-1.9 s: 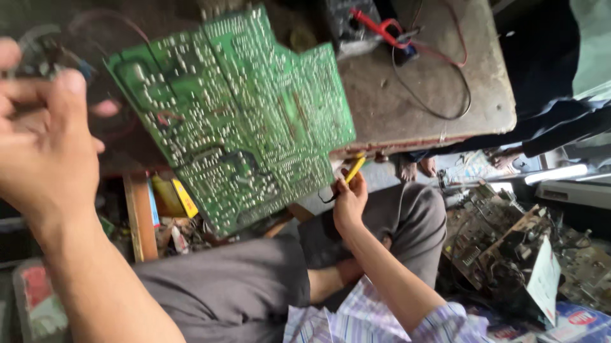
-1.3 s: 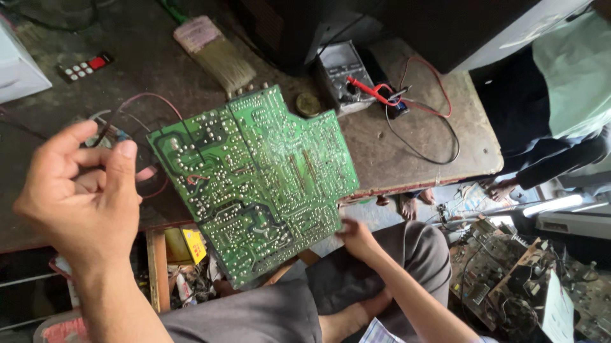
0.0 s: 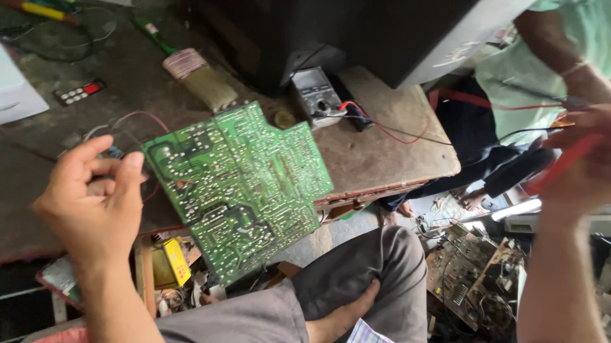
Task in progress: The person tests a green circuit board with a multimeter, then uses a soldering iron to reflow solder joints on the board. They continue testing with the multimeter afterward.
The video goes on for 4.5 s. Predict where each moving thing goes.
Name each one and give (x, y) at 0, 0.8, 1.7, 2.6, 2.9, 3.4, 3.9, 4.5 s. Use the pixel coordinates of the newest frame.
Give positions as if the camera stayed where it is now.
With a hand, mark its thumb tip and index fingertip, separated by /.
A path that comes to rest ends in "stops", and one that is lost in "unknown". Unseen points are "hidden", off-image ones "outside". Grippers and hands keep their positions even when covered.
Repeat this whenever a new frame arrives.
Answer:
red multimeter probe: (563, 164) (297, 225) hidden hidden (380, 145) (334, 168) (294, 188) (285, 219)
black multimeter probe: (579, 108) (238, 187) (101, 208) (50, 229) outside (161, 174) (172, 174) (159, 167)
left hand: (131, 158)/(108, 145) (239, 207)/(225, 180) (130, 190)/(181, 173) (58, 202)/(123, 189) outside (196, 168)/(195, 155) (201, 164)/(197, 150) (191, 154)/(179, 148)
right hand: (539, 133)/(550, 122) (283, 171)/(279, 156) unknown

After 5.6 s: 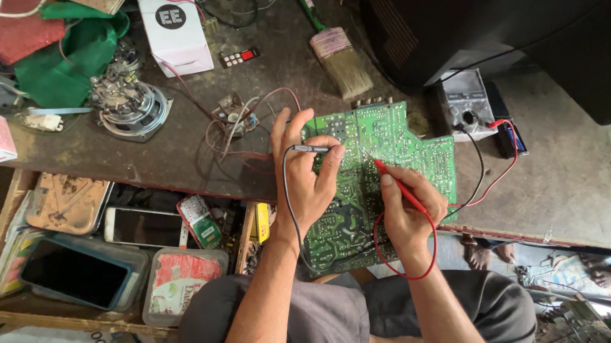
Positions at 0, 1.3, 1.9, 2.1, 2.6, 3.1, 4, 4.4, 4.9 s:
red multimeter probe: (401, 187) (393, 186) (398, 194) (400, 195) (398, 194) (383, 194) (376, 186) stops
black multimeter probe: (314, 149) (315, 151) (313, 150) (312, 150) (304, 146) (299, 144) (292, 143) (286, 128) (290, 129)
left hand: (342, 149)/(335, 146) (339, 150)/(336, 149) (340, 148)/(334, 149) (343, 148)/(335, 150) (334, 143)/(327, 144) (326, 139)/(322, 138) (318, 134)/(314, 132) (314, 121)/(312, 120) (318, 123)/(314, 122)
right hand: (388, 175)/(390, 170) (378, 172)/(382, 166) (382, 180)/(385, 178) (385, 179)/(388, 178) (383, 180)/(386, 177) (372, 187)/(371, 176) (369, 189)/(370, 170) stops

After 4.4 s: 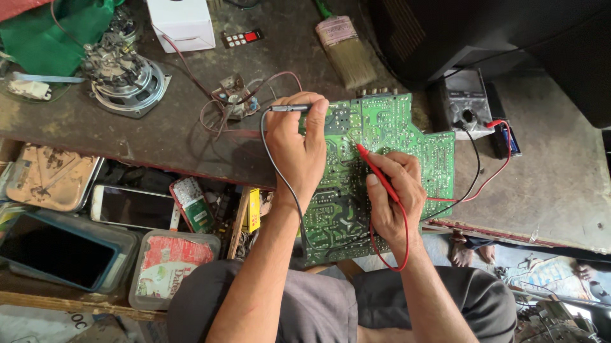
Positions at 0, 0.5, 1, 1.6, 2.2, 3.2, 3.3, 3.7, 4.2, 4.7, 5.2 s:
red multimeter probe: (378, 172) (378, 172) (384, 166) (374, 148) (371, 149) (370, 150) (377, 146) (381, 138) (372, 136) (367, 133) (367, 140)
black multimeter probe: (294, 108) (298, 110) (303, 109) (306, 110) (305, 107) (301, 113) (298, 113) (303, 115) (306, 115) (300, 110) (304, 121)
left hand: (323, 102)/(321, 102) (327, 105)/(322, 104) (329, 105)/(322, 104) (331, 104)/(324, 102) (330, 102)/(322, 100) (329, 106)/(323, 104) (328, 106)/(322, 104) (332, 111)/(326, 106) (332, 112)/(325, 106) (331, 107)/(326, 104) (329, 114)/(323, 109)
right hand: (372, 177)/(374, 156) (371, 175)/(373, 157) (376, 165)/(379, 148) (366, 144)/(368, 129) (364, 144)/(364, 131) (364, 144)/(365, 131) (369, 141)/(371, 131) (373, 139)/(381, 129) (367, 139)/(370, 124) (364, 140)/(366, 125) (363, 142)/(364, 126)

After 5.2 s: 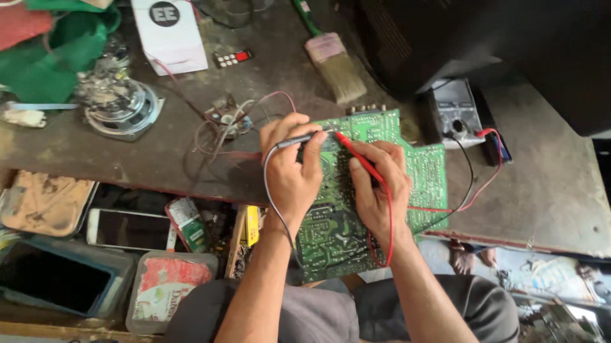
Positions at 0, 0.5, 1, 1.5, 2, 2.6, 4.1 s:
red multimeter probe: (360, 158) (372, 162) (370, 161) (366, 160) (366, 163) (366, 169) (362, 168)
black multimeter probe: (298, 140) (293, 134) (295, 137) (297, 137) (298, 137) (302, 120) (306, 124)
left hand: (323, 133)/(317, 129) (319, 129)/(316, 125) (318, 131)/(312, 126) (320, 128)/(313, 123) (322, 130)/(316, 127) (329, 119)/(324, 118) (329, 124)/(324, 122)
right hand: (356, 160)/(357, 145) (369, 165)/(371, 154) (366, 163)/(366, 152) (361, 162)/(362, 149) (363, 166)/(364, 153) (363, 170)/(363, 158) (359, 170)/(358, 157)

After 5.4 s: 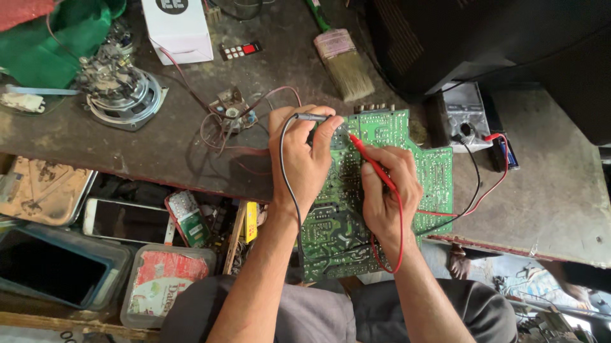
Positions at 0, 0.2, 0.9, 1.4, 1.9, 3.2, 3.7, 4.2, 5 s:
red multimeter probe: (373, 163) (373, 164) (371, 164) (374, 163) (381, 159) (369, 165) (374, 158) (380, 159) (380, 177)
black multimeter probe: (314, 117) (315, 117) (317, 118) (308, 118) (311, 119) (295, 117) (293, 117) (280, 118) (291, 119)
left hand: (335, 119)/(331, 114) (335, 119)/(329, 113) (338, 119)/(333, 115) (333, 119)/(328, 116) (334, 121)/(330, 122) (321, 116)/(318, 118) (321, 115)/(317, 116) (309, 112)/(309, 113) (316, 119)/(313, 120)

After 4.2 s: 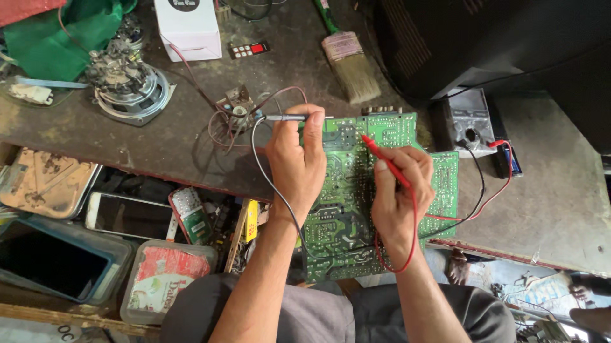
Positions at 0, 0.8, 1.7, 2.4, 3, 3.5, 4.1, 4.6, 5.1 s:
red multimeter probe: (387, 162) (386, 180) (374, 168) (371, 172) (378, 176) (372, 175) (367, 171) (369, 170) (361, 167)
black multimeter probe: (289, 117) (300, 119) (302, 120) (295, 124) (298, 117) (303, 116) (305, 117) (307, 118) (295, 119)
left hand: (319, 112)/(319, 113) (325, 120)/(322, 121) (328, 123)/(323, 123) (324, 123)/(320, 126) (326, 119)/(322, 120) (330, 119)/(325, 120) (333, 121)/(326, 120) (335, 121)/(328, 121) (326, 121)/(320, 123)
right hand: (377, 166)/(375, 153) (374, 170)/(373, 159) (363, 164)/(363, 147) (358, 167)/(360, 147) (366, 167)/(368, 156) (362, 169)/(365, 158) (359, 167)/(361, 154) (361, 165)/(362, 152) (354, 166)/(356, 151)

